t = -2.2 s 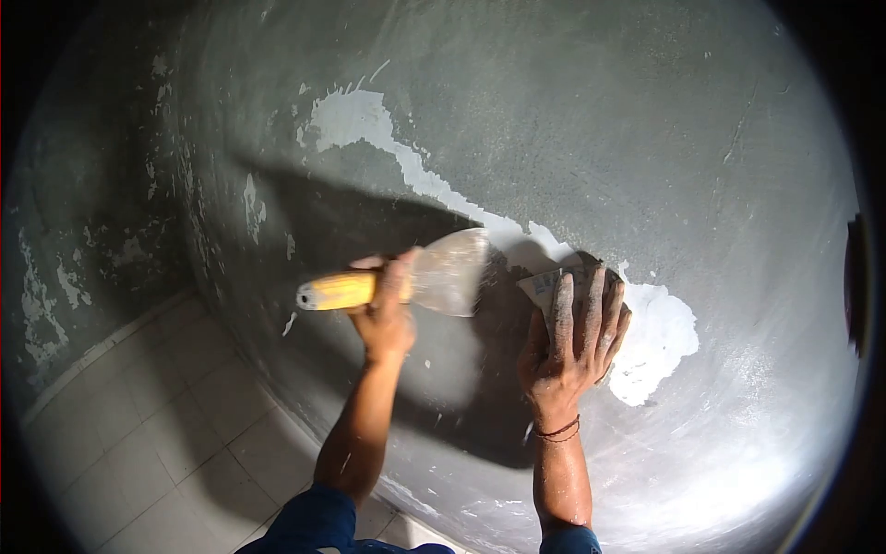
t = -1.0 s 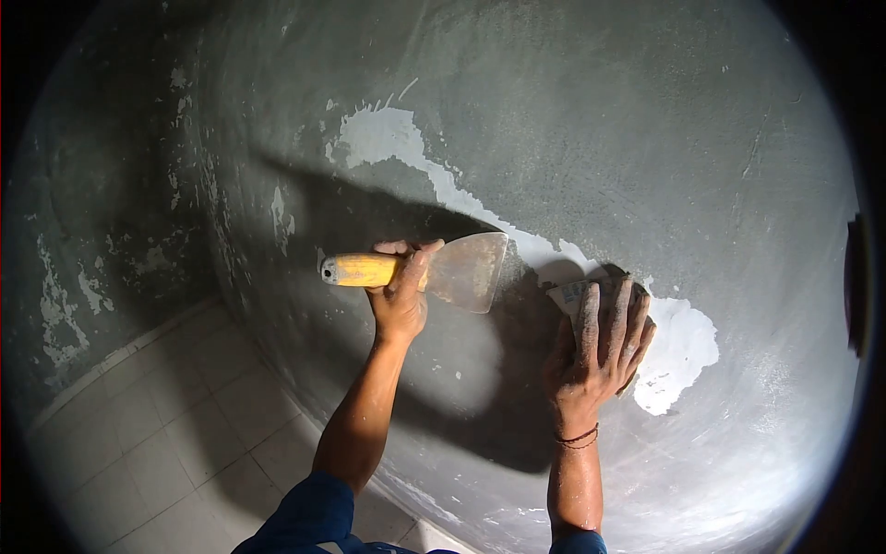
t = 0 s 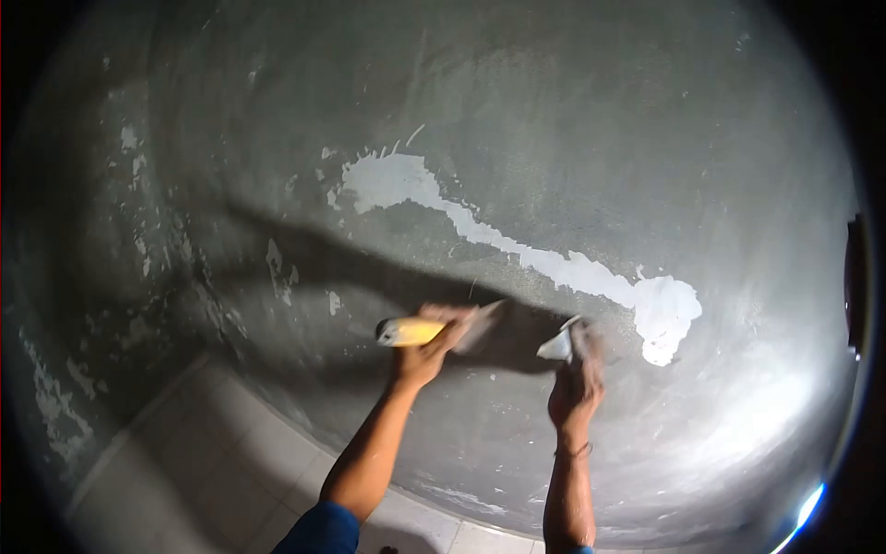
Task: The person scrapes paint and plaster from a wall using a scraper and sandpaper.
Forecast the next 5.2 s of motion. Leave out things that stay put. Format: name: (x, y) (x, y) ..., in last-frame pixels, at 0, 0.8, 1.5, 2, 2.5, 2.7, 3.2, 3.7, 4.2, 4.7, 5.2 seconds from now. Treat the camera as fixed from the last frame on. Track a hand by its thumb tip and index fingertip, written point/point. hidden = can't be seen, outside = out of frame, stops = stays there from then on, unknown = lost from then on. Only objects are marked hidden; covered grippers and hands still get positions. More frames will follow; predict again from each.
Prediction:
yellow-handled scraper: (443, 330) outside outside outside outside outside (488, 517) (385, 305) (410, 280) (407, 281) (404, 269)
folded sandpaper sheet: (566, 342) outside outside outside outside (375, 509) (284, 376) (305, 191) (339, 145) (357, 199) (351, 203)
left hand: (460, 325)/(456, 315) outside outside outside (407, 535)/(395, 524) (365, 492)/(339, 469) (285, 349)/(257, 336) (326, 183)/(304, 167) (373, 179)/(348, 125) (379, 244)/(381, 194) (368, 239)/(364, 195)
right hand: (563, 359)/(571, 330) outside outside outside outside outside/(619, 546) (480, 513)/(488, 503) (365, 314)/(392, 290) (403, 305)/(404, 261) (388, 300)/(405, 267) (385, 283)/(404, 254)

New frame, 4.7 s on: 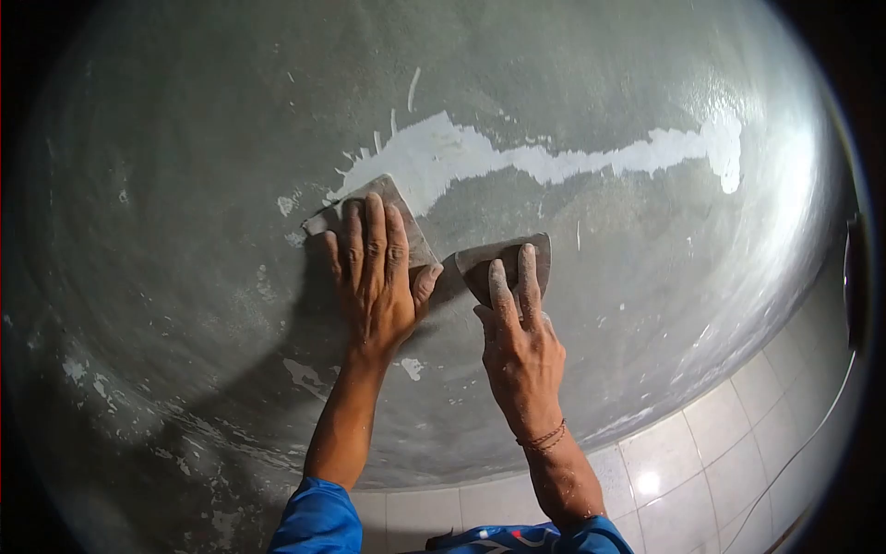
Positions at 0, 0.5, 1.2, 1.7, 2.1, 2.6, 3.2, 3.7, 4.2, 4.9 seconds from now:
yellow-handled scraper: (507, 281) (497, 271) (501, 271) (495, 251) (497, 259) (491, 252) (488, 242) (497, 251) (510, 259) (528, 255)
folded sandpaper sheet: (371, 233) (364, 245) (373, 264) (374, 266) (372, 262) (374, 262) stops
left hand: (443, 265)/(397, 205) (421, 271)/(372, 223) (424, 280)/(382, 237) (425, 281)/(380, 236) (426, 288)/(380, 243) (429, 287)/(384, 240) (432, 288)/(383, 238) (433, 286)/(384, 239) (435, 288)/(384, 239) (441, 287)/(387, 234)
right hand: (495, 319)/(498, 267) (483, 303)/(487, 253) (485, 310)/(489, 263) (478, 285)/(492, 233) (480, 307)/(491, 259) (479, 292)/(490, 237) (475, 277)/(482, 230) (479, 281)/(489, 237) (493, 269)/(509, 233) (506, 266)/(526, 225)

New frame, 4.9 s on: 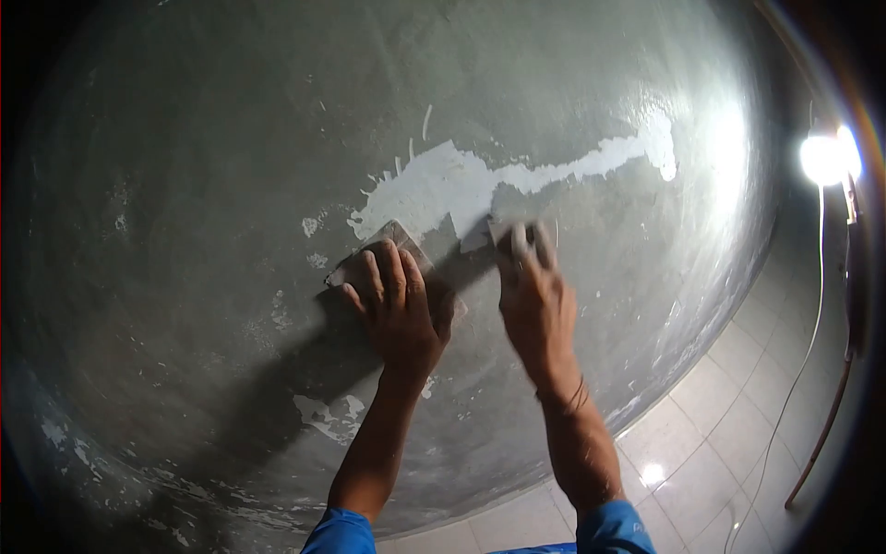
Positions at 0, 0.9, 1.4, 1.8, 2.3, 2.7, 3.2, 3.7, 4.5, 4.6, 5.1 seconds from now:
yellow-handled scraper: (525, 249) (532, 261) (542, 233) (549, 244) (534, 258) (524, 264) (520, 256) (544, 240) (555, 259) (567, 223) (567, 228)
folded sandpaper sheet: (393, 271) (411, 258) (413, 259) (423, 256) (423, 256) (423, 255) (424, 255) (425, 258) (426, 256) (426, 256) (441, 248)
left hand: (453, 292)/(402, 250) (475, 277)/(423, 235) (475, 282)/(425, 238) (481, 279)/(434, 234) (483, 279)/(439, 238) unknown
right hand: (509, 261)/(519, 226) (518, 280)/(530, 249) (531, 254)/(540, 218) (539, 260)/(550, 227) (526, 291)/(530, 249) (513, 298)/(516, 255) (509, 286)/(516, 250) (531, 271)/(539, 240) (550, 274)/(556, 254) (557, 244)/(559, 222) (556, 245)/(563, 228)

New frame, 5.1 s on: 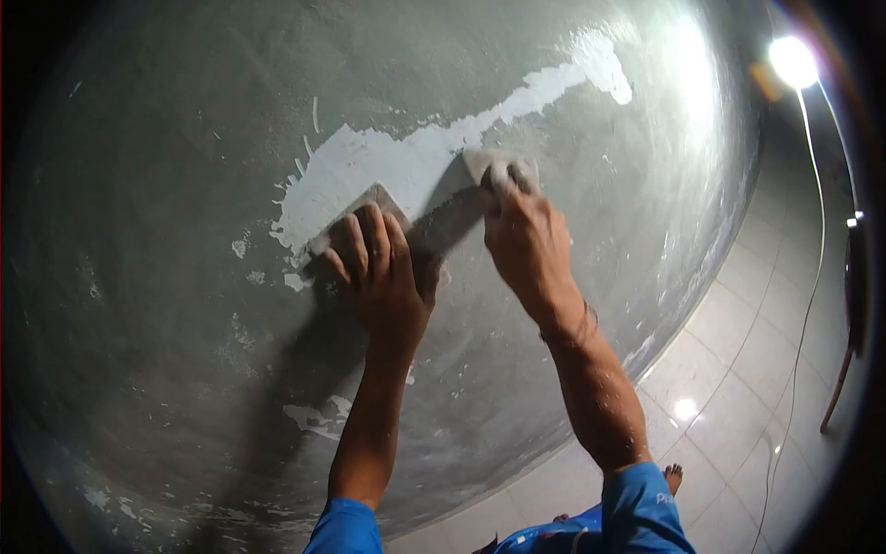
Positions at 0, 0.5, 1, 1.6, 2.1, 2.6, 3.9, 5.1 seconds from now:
yellow-handled scraper: (501, 179) (541, 138) (576, 172) (498, 157) (492, 155) (542, 118) (597, 190) (572, 156)
folded sandpaper sheet: (370, 234) (404, 181) (455, 230) (422, 227) (405, 225) (418, 236) (427, 216) (322, 199)
left hand: (438, 257)/(386, 215) (477, 216)/(432, 162) (520, 225)/(470, 201) (470, 219)/(430, 200) (456, 218)/(388, 208) (453, 225)/(383, 219) (500, 209)/(427, 188) (353, 168)/(285, 221)
right hand: (492, 200)/(498, 180) (542, 173)/(525, 157) (578, 201)/(574, 176) (504, 197)/(487, 160) (504, 199)/(483, 158) (542, 150)/(536, 124) (594, 226)/(586, 177) (574, 196)/(562, 144)

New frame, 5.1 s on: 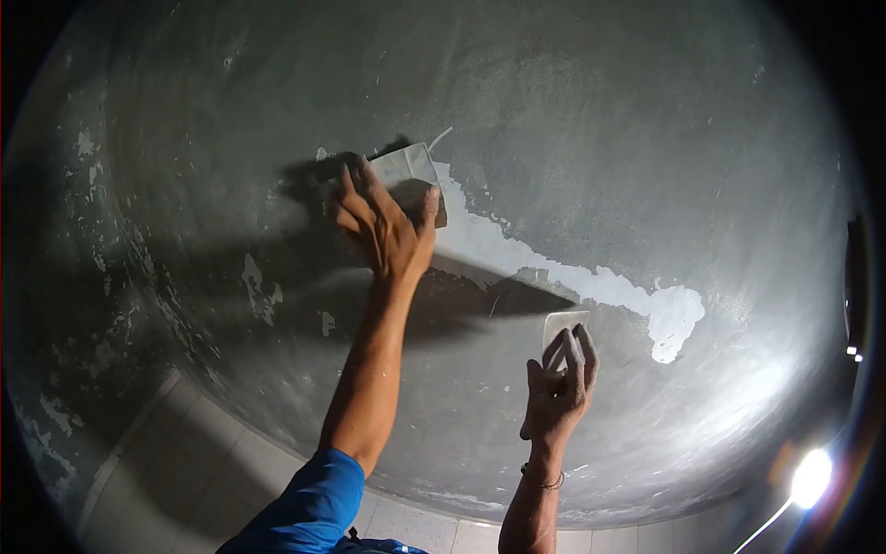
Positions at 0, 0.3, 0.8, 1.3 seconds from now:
yellow-handled scraper: (561, 348) (572, 338) (601, 370) (598, 393)
folded sandpaper sheet: (395, 188) (384, 117) (477, 214) (489, 275)
left hand: (432, 193)/(363, 173) (431, 121)/(356, 89) (536, 221)/(489, 164) (538, 293)/(498, 239)
right hand: (530, 370)/(564, 334) (537, 364)/(570, 326) (572, 384)/(600, 352) (576, 408)/(603, 382)

